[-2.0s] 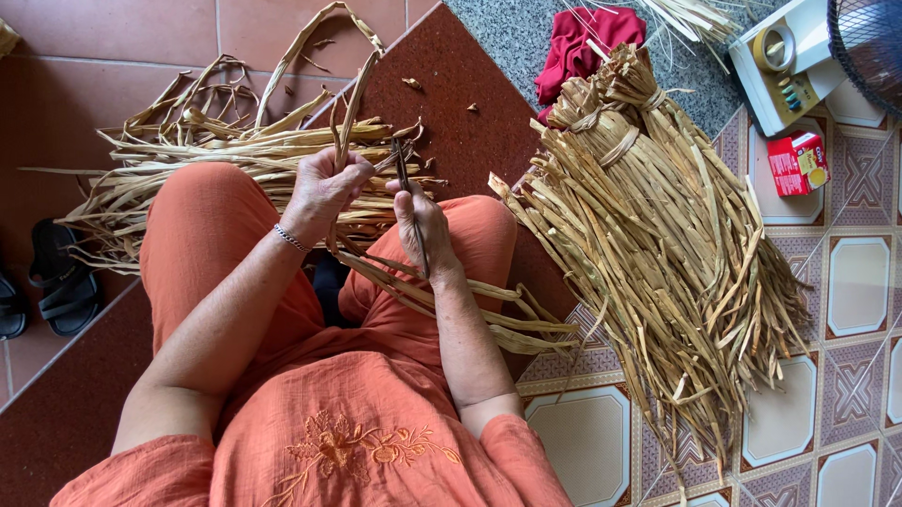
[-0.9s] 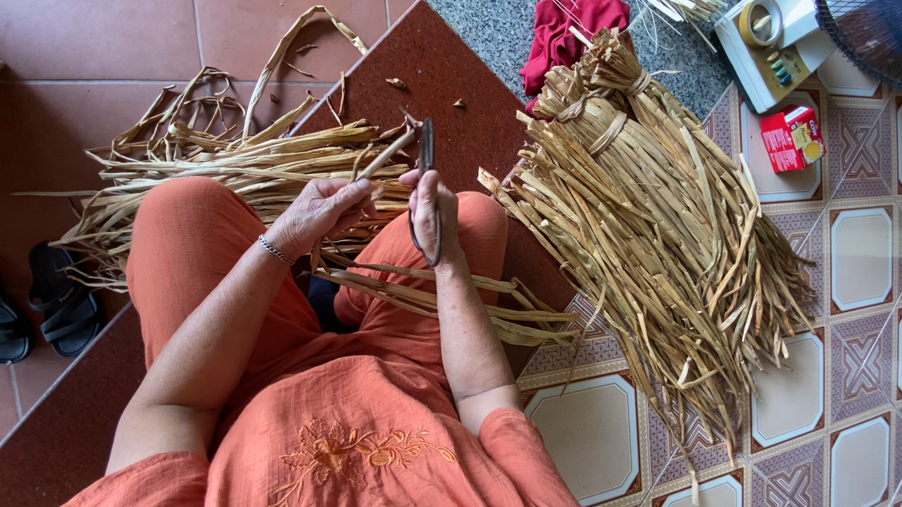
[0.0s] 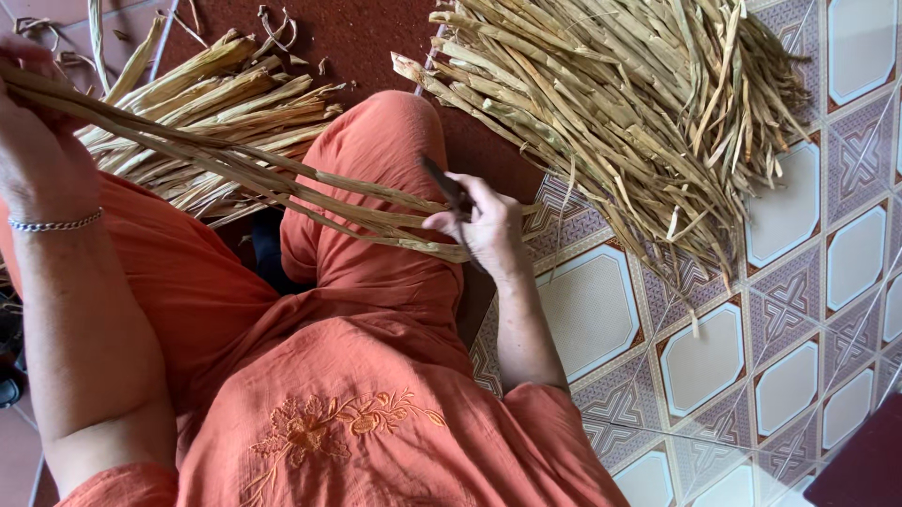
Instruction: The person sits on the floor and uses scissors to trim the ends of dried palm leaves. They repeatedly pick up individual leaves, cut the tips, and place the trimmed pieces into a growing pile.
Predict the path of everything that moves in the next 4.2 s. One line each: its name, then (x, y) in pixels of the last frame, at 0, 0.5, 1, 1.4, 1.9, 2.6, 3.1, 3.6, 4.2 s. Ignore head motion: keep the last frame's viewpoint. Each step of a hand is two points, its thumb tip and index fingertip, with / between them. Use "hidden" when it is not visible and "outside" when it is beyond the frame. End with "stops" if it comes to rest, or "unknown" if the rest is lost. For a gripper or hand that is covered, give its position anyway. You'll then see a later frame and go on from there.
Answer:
metal scissors: (455, 201) (374, 146) (783, 143) (803, 162) (634, 216) (496, 221) stops
small bunch of dried leaves: (240, 163) (251, 74) (737, 84) (758, 120) (582, 101) hidden hidden hidden hidden
left hand: (5, 38)/(29, 35) (141, 52)/outside (508, 164)/(527, 85) (532, 154)/(544, 126) (473, 63)/(499, 8) outside (397, 33)/(381, 41) (421, 99)/(409, 91) (416, 92)/(412, 83)
right hand: (425, 219)/(449, 176) (349, 149)/(353, 132) (837, 94)/(814, 78) (811, 136)/(800, 123) (630, 199)/(597, 218) (485, 219)/(506, 189) (503, 103)/(543, 47) (493, 155)/(553, 62) (541, 100)/(564, 70)

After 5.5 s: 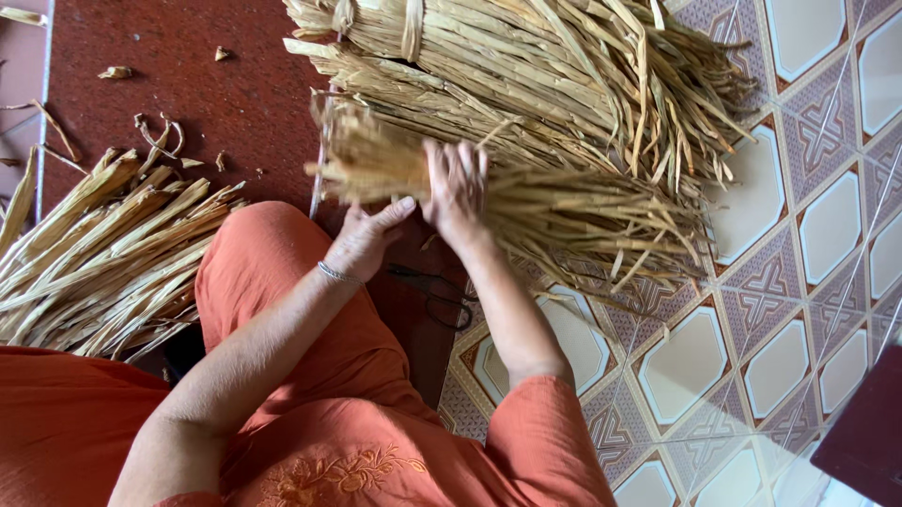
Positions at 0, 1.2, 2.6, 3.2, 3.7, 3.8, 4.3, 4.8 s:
metal scissors: (434, 290) (434, 290) (434, 290) (451, 274) (449, 255) (442, 251) (140, 362) (132, 372)
long dried leaf: hidden hidden hidden hidden (84, 295) (53, 326) outside (25, 382)
left hand: (402, 208)/(389, 186) (308, 125)/(274, 101) (44, 214)/(46, 202) (181, 223)/(174, 213) (167, 215)/(160, 201) (151, 234)/(151, 212) (92, 285)/(111, 264) (126, 282)/(142, 275)
right hand: (435, 177)/(428, 136) (456, 207)/(448, 145) (392, 173)/(411, 103) (469, 283)/(477, 259) (467, 269)/(478, 244) (458, 258)/(472, 230) (200, 320)/(177, 271) (152, 344)/(146, 276)

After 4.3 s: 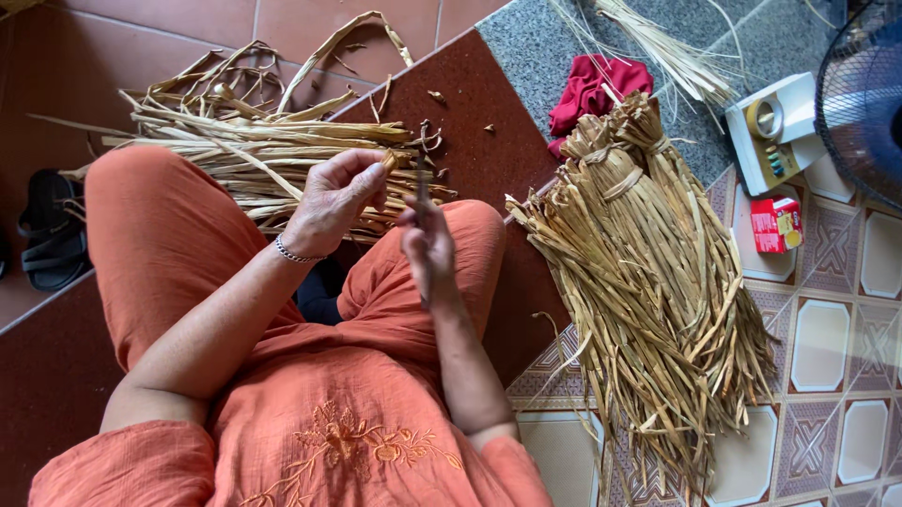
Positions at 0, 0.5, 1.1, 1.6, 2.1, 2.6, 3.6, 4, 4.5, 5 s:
metal scissors: (423, 218) (392, 223) (412, 217) (502, 225) (596, 293) (432, 233) (456, 209) (533, 222) (683, 380) (656, 368)
long dried leaf: (268, 172) (262, 187) (258, 190) (356, 176) (385, 223) (322, 274) (325, 248) (421, 209) (570, 275) (603, 272)
left hand: (379, 169)/(390, 168) (371, 184)/(376, 188) (379, 197)/(383, 193) (375, 197)/(380, 205) (176, 40)/(216, 45) (357, 144)/(369, 153) (388, 170)/(396, 171) (383, 218)/(381, 214) (449, 196)/(467, 185) (549, 202)/(557, 193)
right hand: (415, 232)/(409, 200) (366, 225)/(390, 189) (400, 212)/(390, 207) (499, 209)/(488, 216) (598, 273)/(583, 280) (415, 228)/(407, 227) (452, 198)/(425, 200) (522, 207)/(512, 213) (704, 366)/(690, 366) (657, 353)/(651, 344)

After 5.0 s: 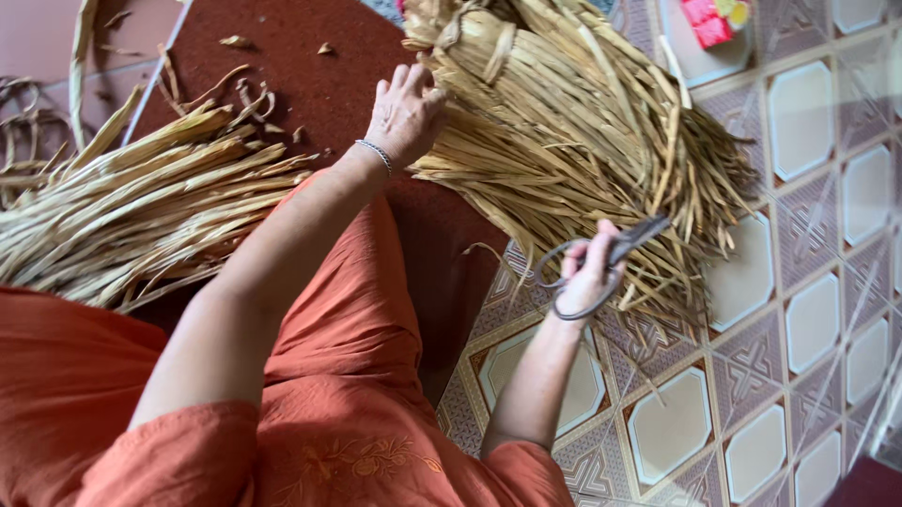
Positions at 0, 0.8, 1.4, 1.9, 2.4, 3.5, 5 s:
metal scissors: (603, 259) (328, 171) (320, 170) (262, 213) (272, 210) (492, 162) (308, 199)
long dried leaf: hidden hidden (113, 193) (74, 234) (76, 235) (220, 170) (92, 295)
left hand: (437, 110)/(441, 94) (206, 148)/(199, 143) (233, 128)/(240, 114) (212, 169)/(213, 170) (218, 175)/(227, 183) (43, 167)/(70, 150) (202, 188)/(198, 165)
right hand: (610, 230)/(603, 219) (308, 150)/(296, 148) (302, 147)/(291, 138) (231, 204)/(239, 180) (245, 200)/(258, 194) (474, 127)/(472, 140) (278, 193)/(275, 170)

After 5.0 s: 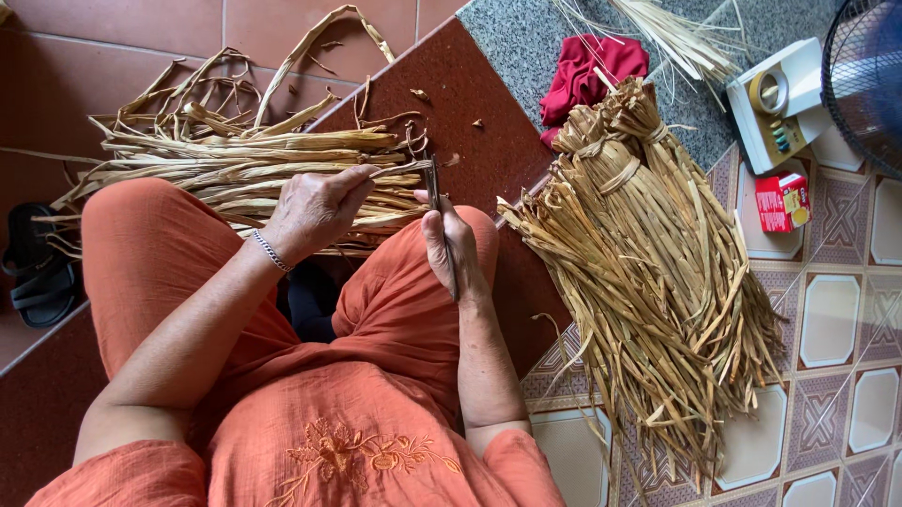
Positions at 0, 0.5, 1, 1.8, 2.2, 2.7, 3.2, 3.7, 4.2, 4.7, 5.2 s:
metal scissors: (440, 225) (436, 224) (424, 235) (448, 228) (474, 231) (388, 280) (372, 234) (421, 225) (432, 226) (422, 221) (400, 230)
long dried leaf: (254, 232) (260, 225) (269, 240) (258, 135) (310, 166) (650, 131) (661, 316) (661, 316) (661, 316) hidden hidden
long dried leaf with curled tip: hidden hidden hidden hidden hidden hidden hidden hidden hidden (252, 157) (233, 165)
left hand: (370, 186)/(373, 169) (379, 194)/(381, 176) (401, 184)/(399, 179) (351, 213)/(360, 165) (345, 174)/(336, 175) (642, 139)/(637, 164) (579, 232)/(571, 229) (406, 56)/(408, 69) (374, 145)/(367, 134) (392, 153)/(399, 156) (375, 173)/(381, 182)
right hand: (429, 212)/(419, 194) (428, 206)/(414, 223) (417, 221)/(402, 215) (417, 221)/(419, 224) (470, 215)/(450, 210) (383, 231)/(368, 226) (376, 226)/(353, 221) (431, 203)/(398, 199) (451, 204)/(415, 199) (412, 202)/(406, 188) (389, 212)/(387, 205)

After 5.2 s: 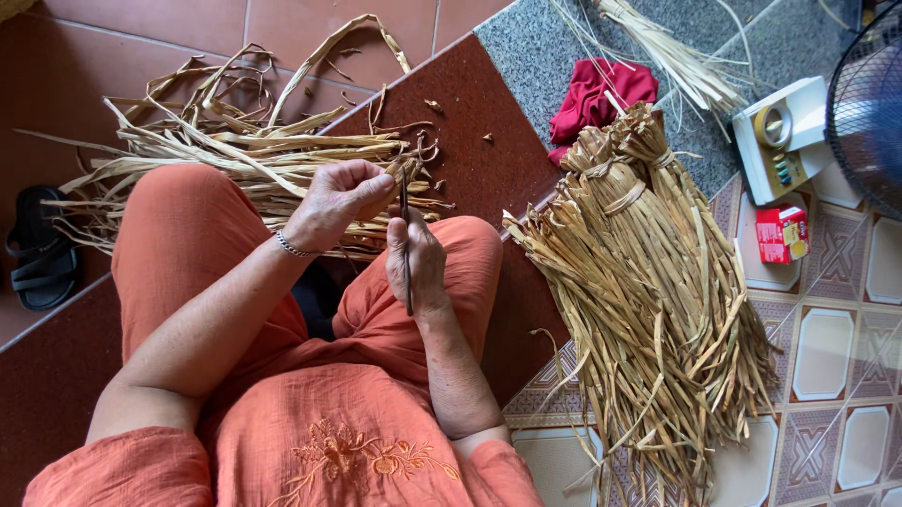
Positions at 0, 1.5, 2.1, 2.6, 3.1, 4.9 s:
metal scissors: (406, 237) (563, 284) (627, 324) (527, 277) (508, 264) (461, 285)
long dried leaf with curled tip: (247, 162) (342, 178) (380, 286) (365, 362) (375, 358) (816, 368)
left hand: (385, 179)/(390, 188) (293, 118)/(328, 125) (294, 68)/(305, 56) (377, 175)/(389, 165) (394, 201)/(404, 192) (647, 132)/(649, 134)
right hand: (396, 218)/(395, 211) (560, 263)/(553, 262) (614, 294)/(634, 293) (520, 270)/(542, 227) (512, 259)/(502, 228) (459, 266)/(450, 261)

